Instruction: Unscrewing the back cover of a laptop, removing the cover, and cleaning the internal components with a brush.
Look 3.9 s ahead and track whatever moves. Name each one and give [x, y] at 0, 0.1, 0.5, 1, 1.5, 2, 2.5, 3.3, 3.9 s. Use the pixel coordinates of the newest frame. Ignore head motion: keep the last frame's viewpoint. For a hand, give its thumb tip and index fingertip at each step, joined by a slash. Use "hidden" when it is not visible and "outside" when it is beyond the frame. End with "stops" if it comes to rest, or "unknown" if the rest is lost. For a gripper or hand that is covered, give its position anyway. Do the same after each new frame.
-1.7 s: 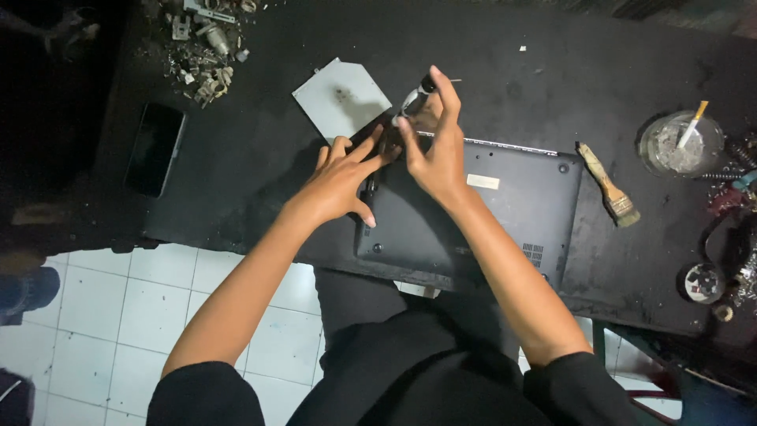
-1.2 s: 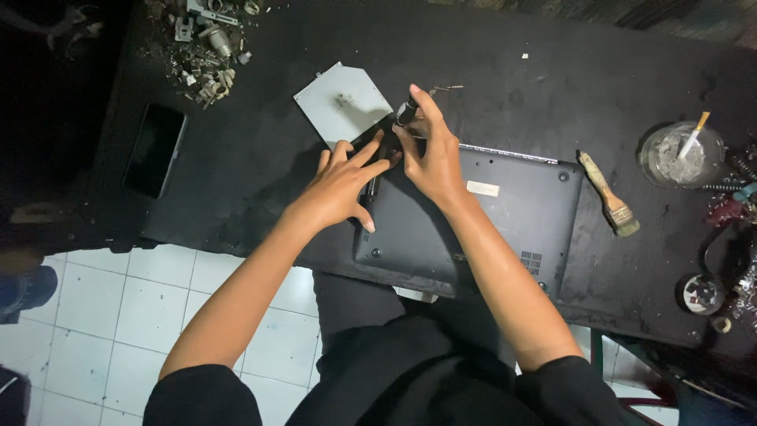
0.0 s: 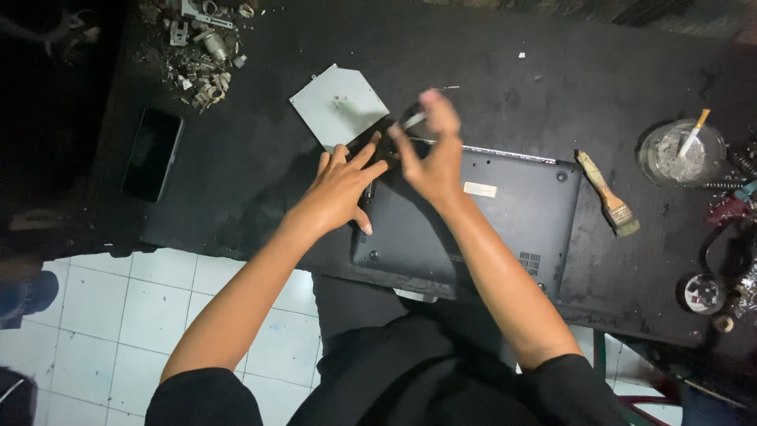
black and silver screwdriver: [412, 118] [464, 94] [441, 128] [422, 141] [423, 142] [423, 144] [577, 134] [506, 151] [638, 156]
left hand: [367, 238]/[388, 168] [363, 230]/[394, 161] [366, 236]/[400, 157] [365, 234]/[400, 157] [367, 238]/[396, 163] [365, 232]/[400, 159] stops
right hand: [396, 131]/[425, 95] [432, 105]/[495, 73] [426, 146]/[462, 104] [418, 152]/[419, 125] [419, 151]/[420, 121] [421, 152]/[418, 122] [536, 140]/[632, 120] [490, 161]/[521, 132] [596, 152]/[706, 154]

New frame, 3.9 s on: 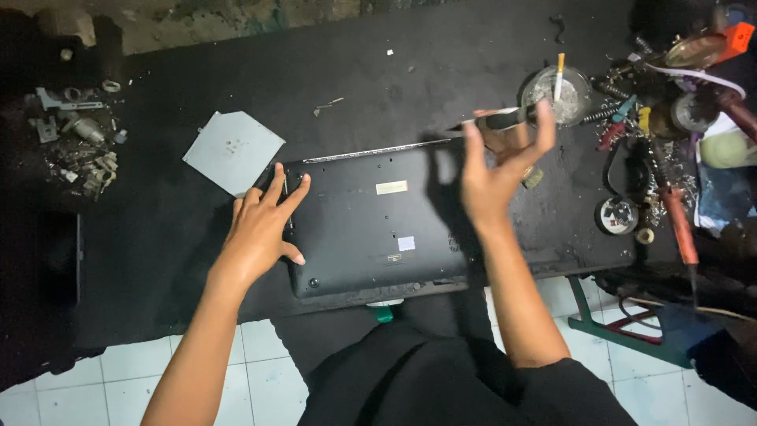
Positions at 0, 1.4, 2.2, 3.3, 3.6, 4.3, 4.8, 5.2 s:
black and silver screwdriver: [499, 120] [554, 135] [533, 213] [529, 259] [514, 269] [518, 271] [516, 269] [522, 273]
right hand: [469, 126]/[547, 103] [518, 142]/[607, 117] [505, 219]/[570, 194] [505, 264]/[562, 249] [490, 271]/[536, 265] [494, 272]/[541, 268] [490, 271]/[536, 267] [506, 273]/[544, 268]

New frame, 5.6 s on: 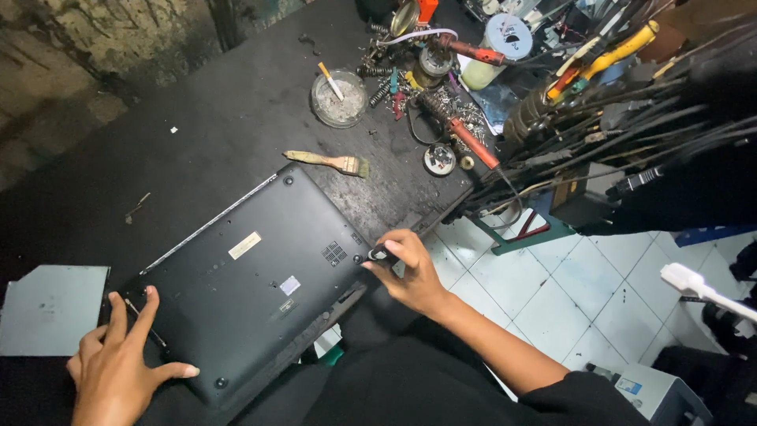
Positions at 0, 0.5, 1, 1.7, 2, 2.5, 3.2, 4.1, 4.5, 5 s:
black and silver screwdriver: [380, 253] [381, 250] [379, 247] [361, 265] [338, 284] [336, 288] [275, 283] [276, 291] [267, 295] [265, 293]
left hand: [198, 366]/[153, 291] [198, 367]/[154, 291] [198, 367]/[153, 292] [196, 372]/[154, 291] [194, 371]/[151, 291] outside outside outside outside outside
right hand: [369, 264]/[388, 241] [372, 259]/[388, 240] [373, 256]/[388, 238] [350, 279]/[373, 244] [332, 293]/[341, 274] [336, 294]/[335, 279] [277, 288]/[270, 270] [277, 294]/[273, 285] [273, 293]/[259, 289] [271, 294]/[249, 288]

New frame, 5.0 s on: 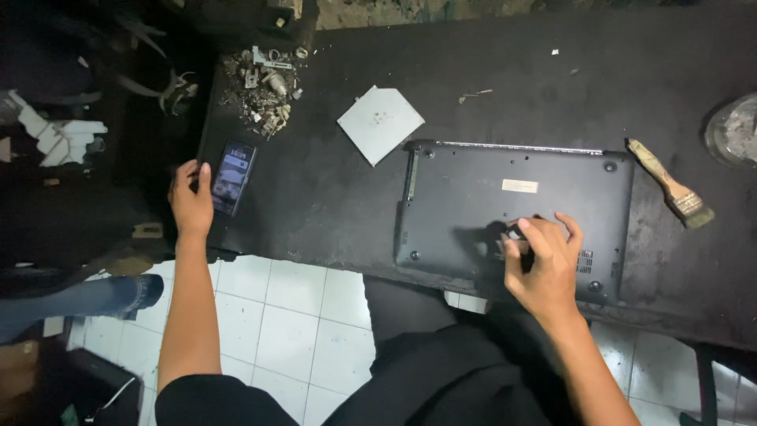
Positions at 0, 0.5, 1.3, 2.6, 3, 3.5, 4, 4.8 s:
black and silver screwdriver: [515, 233] [515, 241] [515, 239] [515, 234] [536, 234] [424, 252] [398, 265] [481, 271]
left hand: [206, 167]/[196, 163] [238, 183]/[209, 161] [247, 184]/[211, 161] [249, 182]/[204, 163] [305, 170]/[305, 172] [404, 280]/[422, 205] [401, 266]/[422, 209] [406, 274]/[423, 207]
right hand: [510, 237]/[516, 220] [504, 238]/[518, 228] [505, 237]/[526, 229] [504, 237]/[523, 231] [511, 239]/[573, 223] [413, 261]/[433, 231] [400, 267]/[376, 267] [472, 273]/[496, 267]

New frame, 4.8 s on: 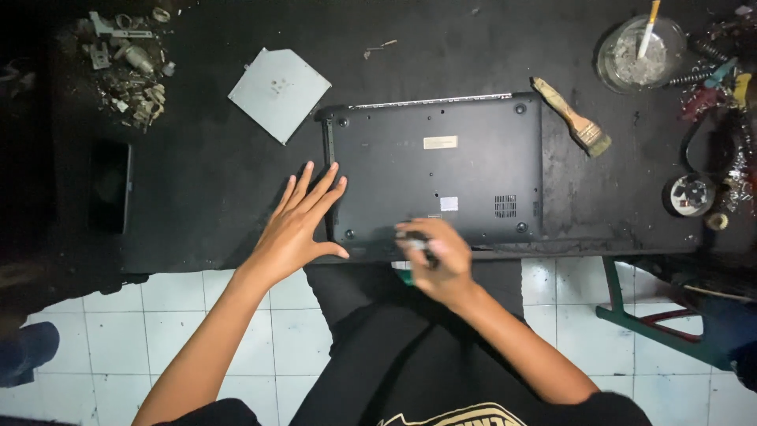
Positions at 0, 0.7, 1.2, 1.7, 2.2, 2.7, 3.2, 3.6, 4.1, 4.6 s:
black and silver screwdriver: [416, 243] [416, 245] [412, 241] [418, 242] [515, 201] [585, 81] [554, 88] [540, 80] [450, 102] [440, 89]
left hand: [343, 258]/[347, 183] [346, 258]/[348, 182] [347, 253]/[347, 178] [346, 250]/[343, 176] [356, 232]/[351, 180] [400, 179]/[385, 137] [400, 177]/[383, 134] stops
right hand: [408, 244]/[429, 237] [418, 248]/[405, 251] [429, 249]/[408, 246] [427, 243]/[409, 247] [494, 197]/[487, 200] [553, 93]/[632, 59] [528, 98]/[585, 66] [502, 95]/[586, 57] [442, 113]/[459, 81] [422, 110]/[461, 64]

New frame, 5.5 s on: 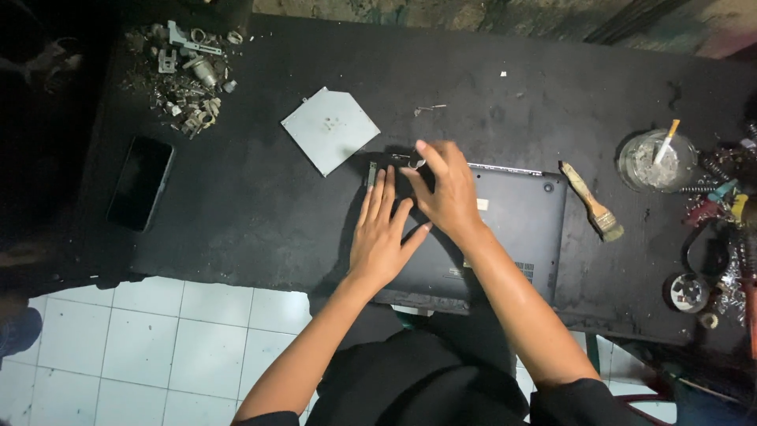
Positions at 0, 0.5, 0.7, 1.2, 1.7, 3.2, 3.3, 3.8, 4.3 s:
black and silver screwdriver: [420, 163] [387, 135] [384, 145] [383, 146] [575, 202] [558, 287] [553, 287] [545, 281] [544, 281]
black laptop back cover: [461, 232] [461, 232] [461, 232] [461, 232] [461, 232] [531, 14] [528, 1] outside outside
left hand: [430, 226]/[411, 201] [429, 225]/[413, 194] [431, 227]/[412, 198] [430, 226]/[416, 189] [420, 221]/[418, 197] [392, 9]/[387, 5] outside outside outside
right hand: [408, 170]/[418, 138] [381, 154]/[394, 110] [374, 160]/[376, 122] [386, 161]/[380, 125] [549, 189]/[573, 188] [545, 274]/[551, 265] [540, 272]/[548, 262] [534, 271]/[539, 258] [534, 270]/[539, 259]

